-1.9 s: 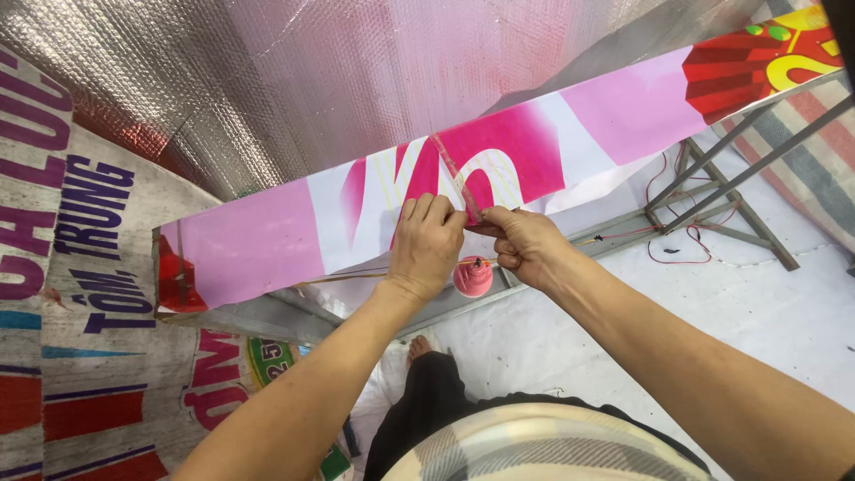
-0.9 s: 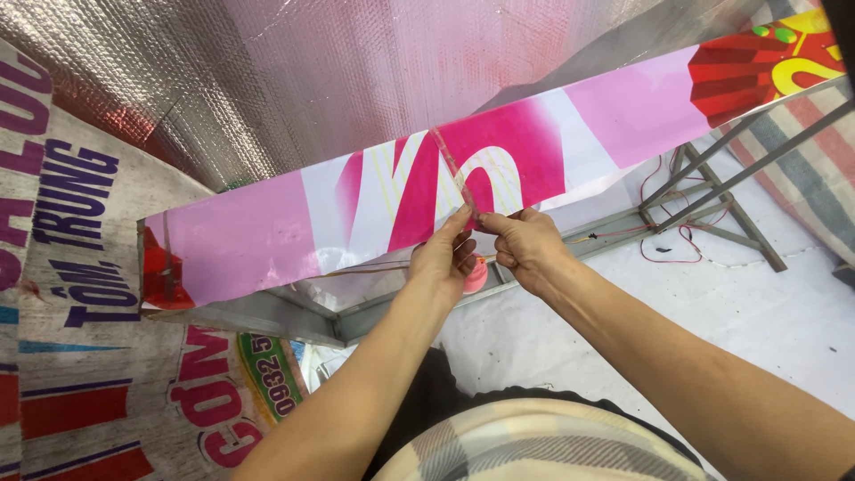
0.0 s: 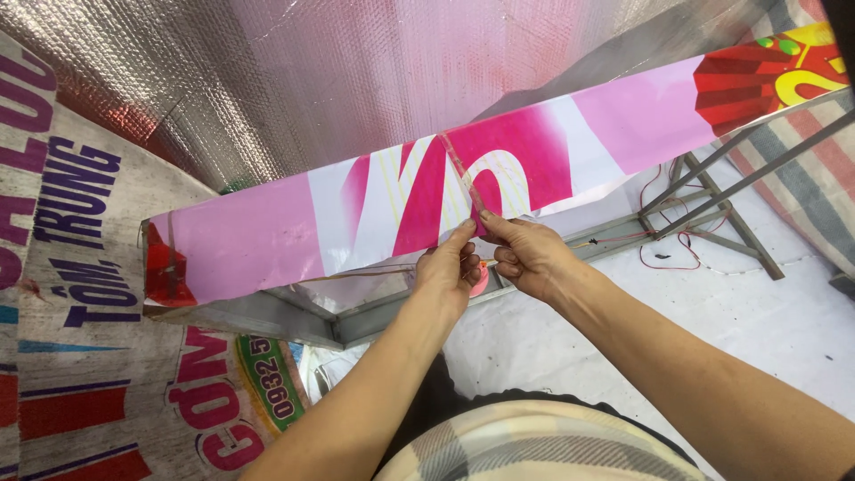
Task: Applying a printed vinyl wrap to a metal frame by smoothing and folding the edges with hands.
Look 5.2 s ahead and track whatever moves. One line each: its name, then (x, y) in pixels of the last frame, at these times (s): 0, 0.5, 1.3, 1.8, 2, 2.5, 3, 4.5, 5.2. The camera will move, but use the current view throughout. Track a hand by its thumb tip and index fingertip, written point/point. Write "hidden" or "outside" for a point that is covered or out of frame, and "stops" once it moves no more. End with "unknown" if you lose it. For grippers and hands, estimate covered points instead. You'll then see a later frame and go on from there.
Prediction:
pink printed vinyl banner: (461, 182) (462, 183) (457, 182) (453, 170) (452, 173) (461, 165) (460, 163) (472, 180) (461, 177)
left hand: (477, 220)/(462, 241) (477, 221)/(465, 244) (474, 210)/(469, 242) (476, 205)/(472, 230) (466, 207)/(466, 224) (474, 201)/(465, 204) (468, 194)/(452, 207) (339, 176)/(350, 202) (351, 193)/(371, 202)
right hand: (478, 212)/(489, 224) (478, 219)/(496, 225) (477, 222)/(492, 231) (465, 215)/(482, 235) (519, 187)/(503, 206) (449, 134)/(443, 121) (453, 135)/(441, 128) (466, 140)/(458, 150) (454, 140)/(444, 146)

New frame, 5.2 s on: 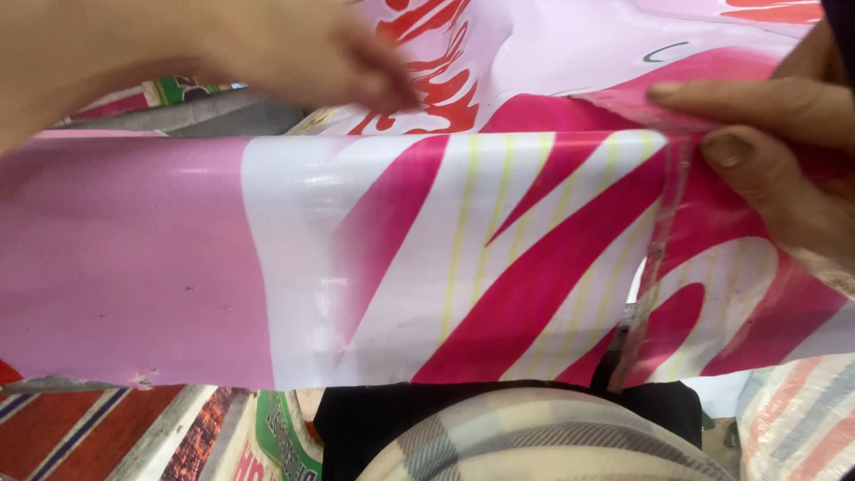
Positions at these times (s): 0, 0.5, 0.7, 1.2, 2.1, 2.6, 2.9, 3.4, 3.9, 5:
pink printed vinyl banner: (655, 247) (644, 257) (632, 260) (647, 266) (649, 244) (676, 276) (687, 271) outside (794, 290) hidden
left hand: (377, 92)/(418, 107) (501, 103)/(558, 124) (509, 106)/(559, 132) (542, 81)/(569, 89) (684, 177)/(669, 149) (744, 231)/(710, 123) (557, 387)/(656, 348) outside unknown
right hand: (719, 129)/(670, 86) (689, 132)/(661, 103) (684, 138)/(658, 110) (664, 168)/(679, 100) (728, 354)/(662, 383) (675, 355)/(628, 356) (689, 364)/(643, 363) outside unknown

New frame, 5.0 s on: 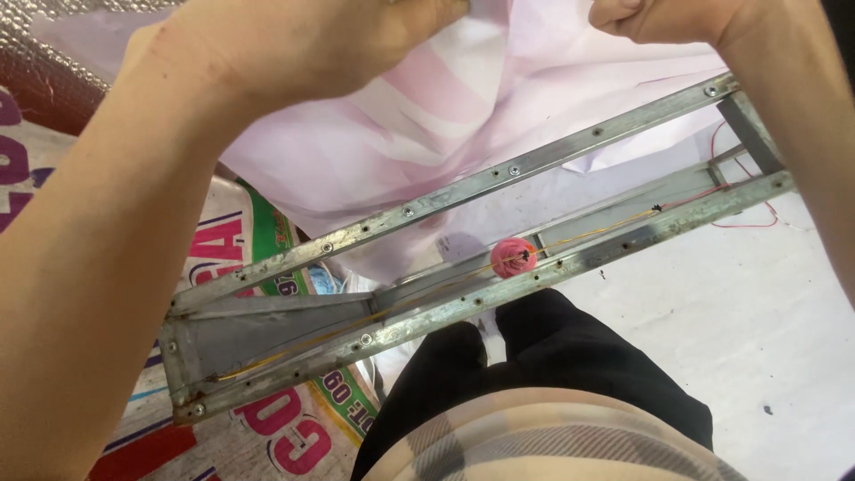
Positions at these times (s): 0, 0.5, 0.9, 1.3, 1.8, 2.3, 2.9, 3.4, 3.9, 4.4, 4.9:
pink printed vinyl banner: hidden hidden (494, 109) (520, 100) (523, 103) (520, 112) (525, 121) (525, 123) (567, 108) (444, 154) (529, 173)

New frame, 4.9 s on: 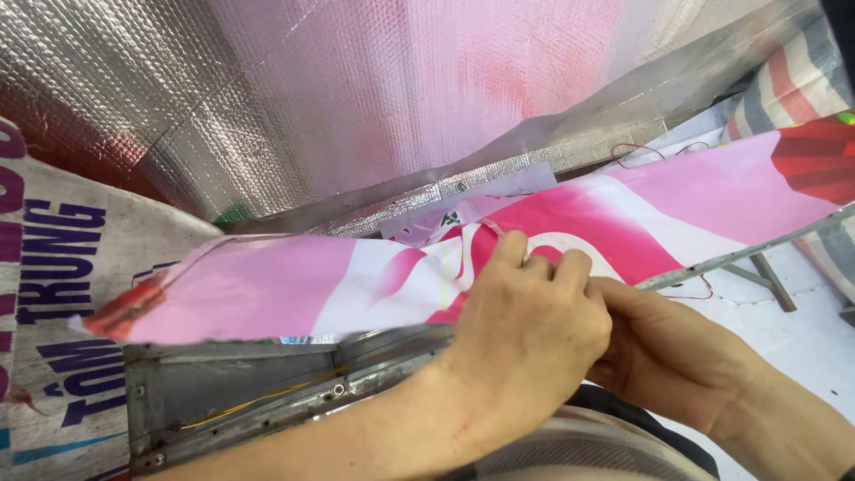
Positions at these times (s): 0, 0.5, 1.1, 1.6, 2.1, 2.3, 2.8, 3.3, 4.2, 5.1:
pink printed vinyl banner: (488, 240) (503, 271) (501, 283) (505, 292) (517, 288) (517, 279) (521, 326) (510, 315) (483, 283) (499, 297)
left hand: (566, 307)/(573, 314) (555, 362)/(560, 359) (540, 368)/(546, 370) (237, 202)/(199, 206) (216, 229)/(208, 248) (158, 239)/(149, 255) (139, 344)/(125, 365) (135, 346)/(131, 379) (472, 251)/(441, 204) (451, 216)/(462, 247)
right hand: (584, 267)/(599, 300) (574, 326)/(586, 351) (560, 359)/(572, 379) (553, 355)/(559, 364) (572, 324)/(584, 342) (596, 318)/(608, 336) (578, 394)/(596, 416) (548, 388)/(562, 406) (525, 355)/(537, 379) (546, 390)/(542, 405)

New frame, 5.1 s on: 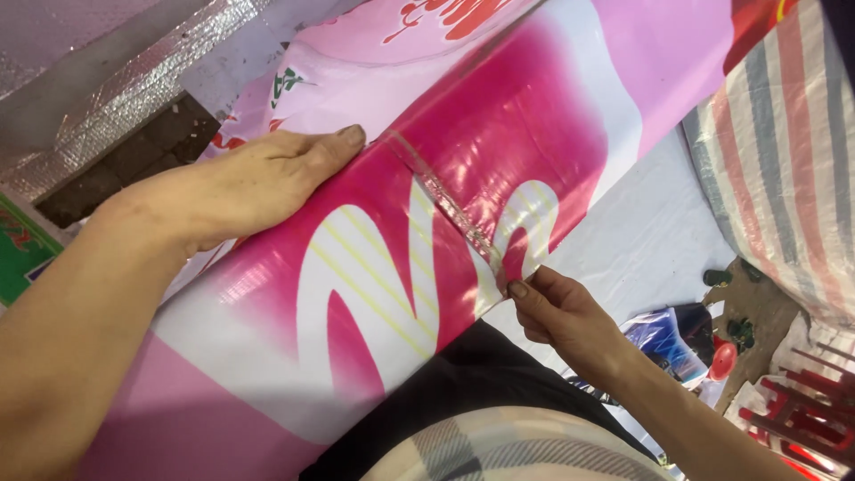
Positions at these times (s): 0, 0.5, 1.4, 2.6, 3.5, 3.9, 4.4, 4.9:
pink printed vinyl banner: (448, 211) (475, 237) (482, 236) (486, 236) (480, 227) (483, 233) (493, 243) (500, 247)
left hand: (360, 126)/(375, 155) (460, 160)/(431, 161) (534, 180)/(452, 161) (500, 179)/(450, 138) (474, 165)/(440, 152) (500, 172)/(460, 162) (504, 221)/(471, 105) (502, 235)/(501, 102)

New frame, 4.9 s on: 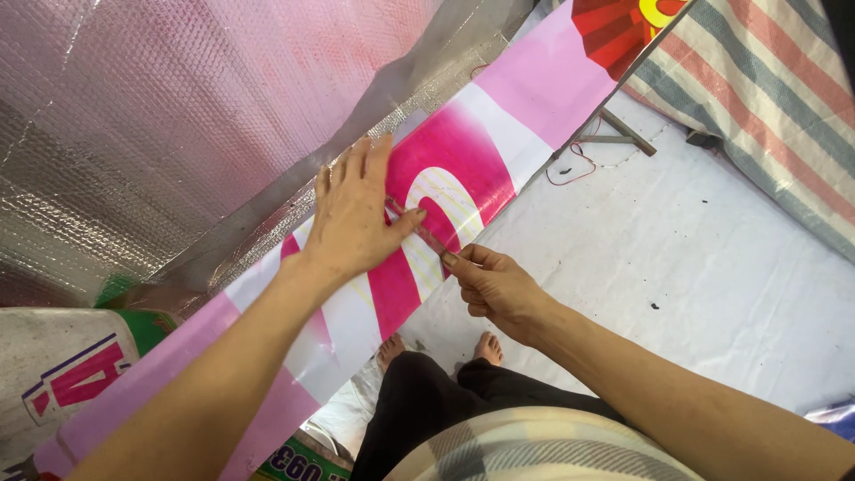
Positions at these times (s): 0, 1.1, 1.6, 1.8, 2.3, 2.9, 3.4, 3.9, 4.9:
pink printed vinyl banner: (421, 230) (408, 232) (419, 245) (420, 247) (413, 232) stops
left hand: (417, 219)/(384, 137) (371, 377)/(352, 366) outside outside outside (43, 451)/(53, 474) (41, 465)/outside (44, 455)/(53, 472) (47, 449)/(47, 441)
right hand: (442, 254)/(453, 270) (437, 262)/(457, 268) (441, 259)/(458, 267) (446, 259)/(467, 268) (448, 257)/(478, 266) (449, 259)/(475, 268) (440, 256)/(471, 263) stops

